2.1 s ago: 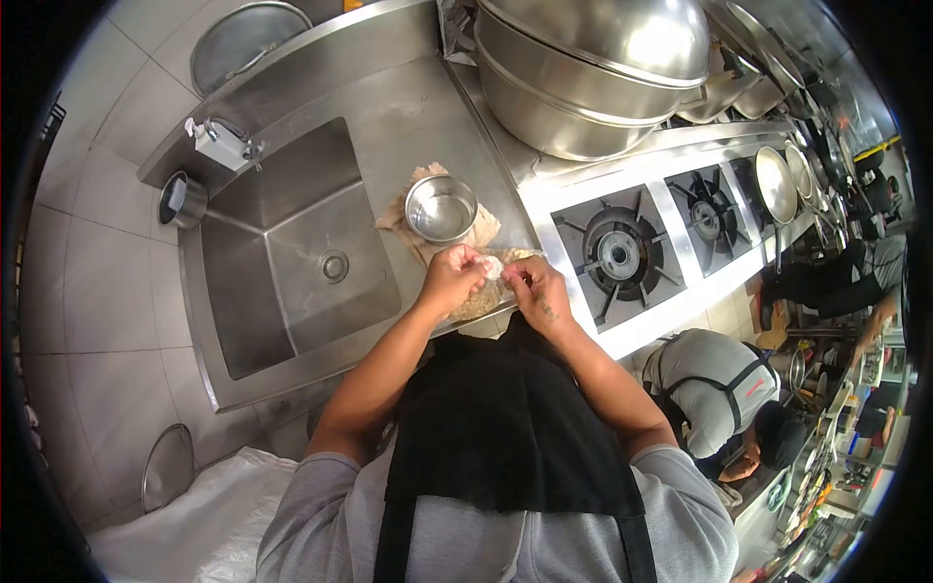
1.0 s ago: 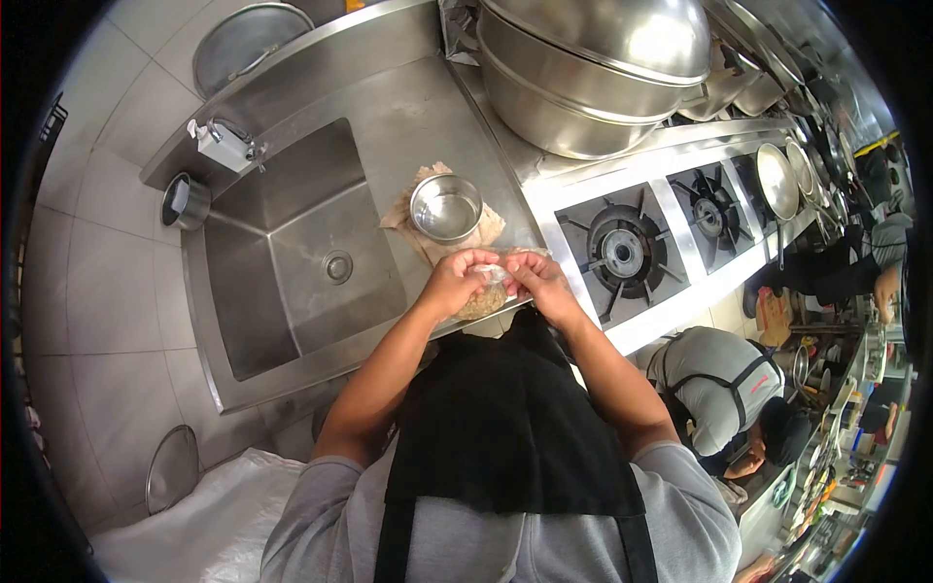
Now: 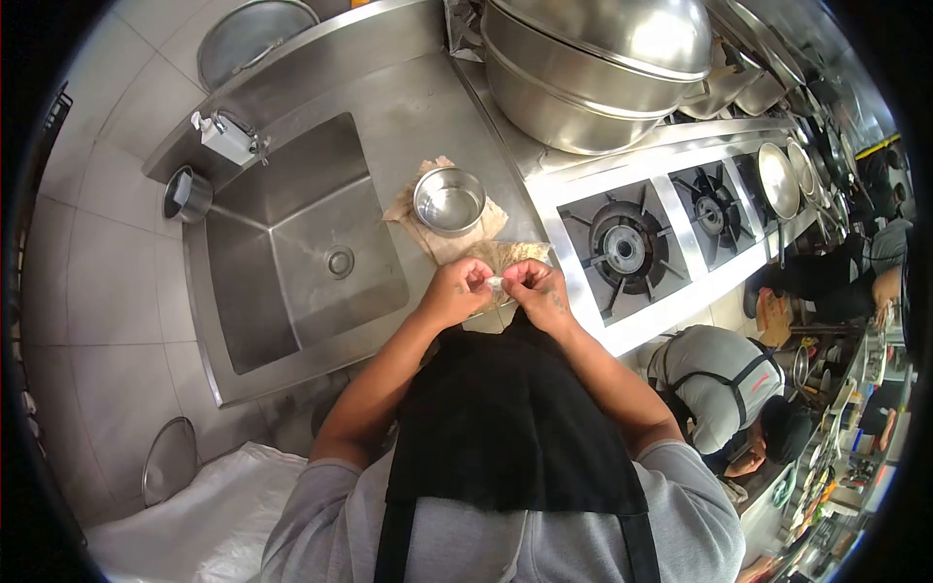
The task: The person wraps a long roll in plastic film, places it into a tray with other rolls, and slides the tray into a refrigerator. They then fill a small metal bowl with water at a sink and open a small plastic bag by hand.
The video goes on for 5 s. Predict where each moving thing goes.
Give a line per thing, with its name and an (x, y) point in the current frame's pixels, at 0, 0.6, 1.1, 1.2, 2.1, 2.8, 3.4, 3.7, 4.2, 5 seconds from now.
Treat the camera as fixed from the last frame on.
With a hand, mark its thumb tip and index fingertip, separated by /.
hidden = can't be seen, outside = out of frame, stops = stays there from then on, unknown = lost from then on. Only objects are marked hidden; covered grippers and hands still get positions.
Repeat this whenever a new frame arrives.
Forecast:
small clear plastic bag of beige food: (499, 273) (497, 280) (480, 281) (480, 279) (489, 252) (482, 238) (486, 238) (487, 237) (487, 240) (483, 246)
small metal bowl: (449, 201) (449, 201) (449, 201) (449, 201) (441, 165) stops
beige cloth: (440, 235) (440, 235) (440, 235) (443, 236) (448, 202) (437, 207) stops
left hand: (489, 284)/(488, 274) (488, 273)/(487, 264) (449, 245)/(432, 228) (450, 252)/(430, 233) (442, 202)/(412, 168) (470, 248)/(466, 242) (479, 247)/(469, 236) (482, 246)/(471, 236) (484, 245)/(471, 238) (481, 256)/(479, 257)
right hand: (506, 278)/(506, 276) (510, 279)/(509, 258) (504, 266)/(510, 256) (506, 265)/(512, 256) (515, 236)/(522, 231) (495, 260)/(491, 253) (490, 258)/(492, 241) (488, 257)/(491, 243) (493, 251)/(502, 248) (496, 261)/(497, 257)

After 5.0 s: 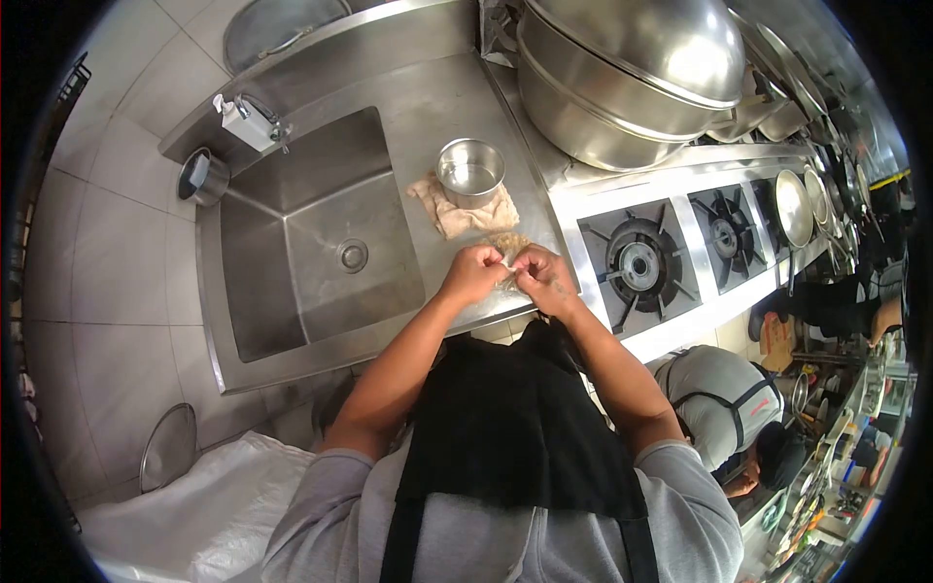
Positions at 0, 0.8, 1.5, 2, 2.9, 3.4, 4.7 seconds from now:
small clear plastic bag of beige food: (506, 255) (511, 260) (526, 270) (511, 259) (522, 267) (514, 263) (520, 260)
left hand: (503, 265)/(500, 266) (505, 264)/(512, 249) (520, 260)/(519, 241) (515, 280)/(512, 264) (513, 263)/(517, 249) (505, 256)/(503, 251) (504, 261)/(505, 252)
right hand: (518, 272)/(520, 268) (523, 268)/(523, 270) (540, 237)/(537, 234) (519, 279)/(526, 267) (539, 265)/(538, 275) (528, 257)/(538, 241) (518, 274)/(519, 268)

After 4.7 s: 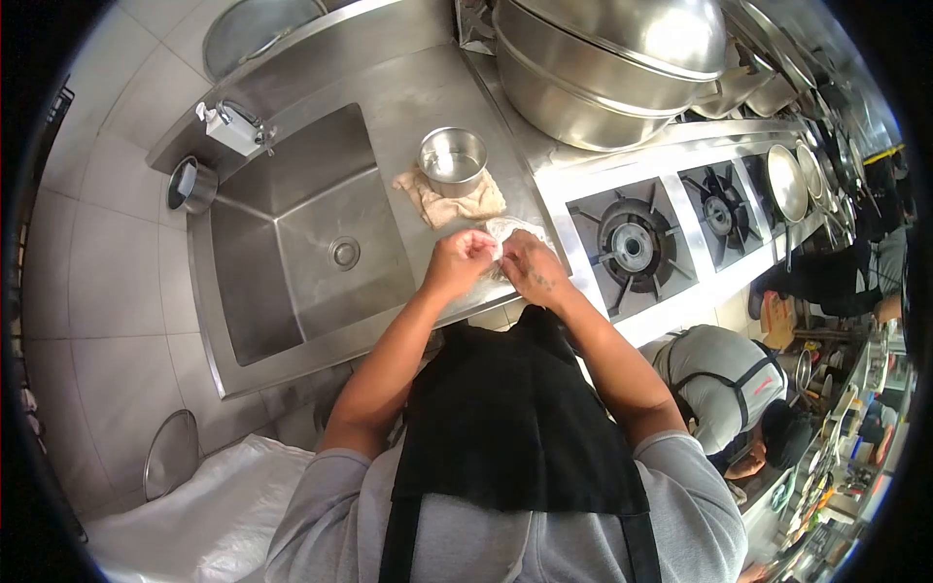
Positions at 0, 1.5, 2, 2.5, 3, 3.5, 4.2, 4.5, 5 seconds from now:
left hand: (490, 247)/(491, 238) (504, 273)/(498, 266) (498, 267)/(493, 261) (504, 258)/(505, 249) (499, 262)/(493, 258) (497, 255)/(489, 250) (497, 256)/(497, 248) (503, 258)/(500, 256) (500, 264)/(500, 260)
right hand: (505, 259)/(506, 253) (516, 258)/(516, 261) (515, 252)/(516, 256) (516, 249)/(515, 256) (516, 247)/(515, 254) (521, 240)/(522, 245) (523, 248)/(526, 254) (522, 251)/(522, 249) (514, 260)/(523, 264)

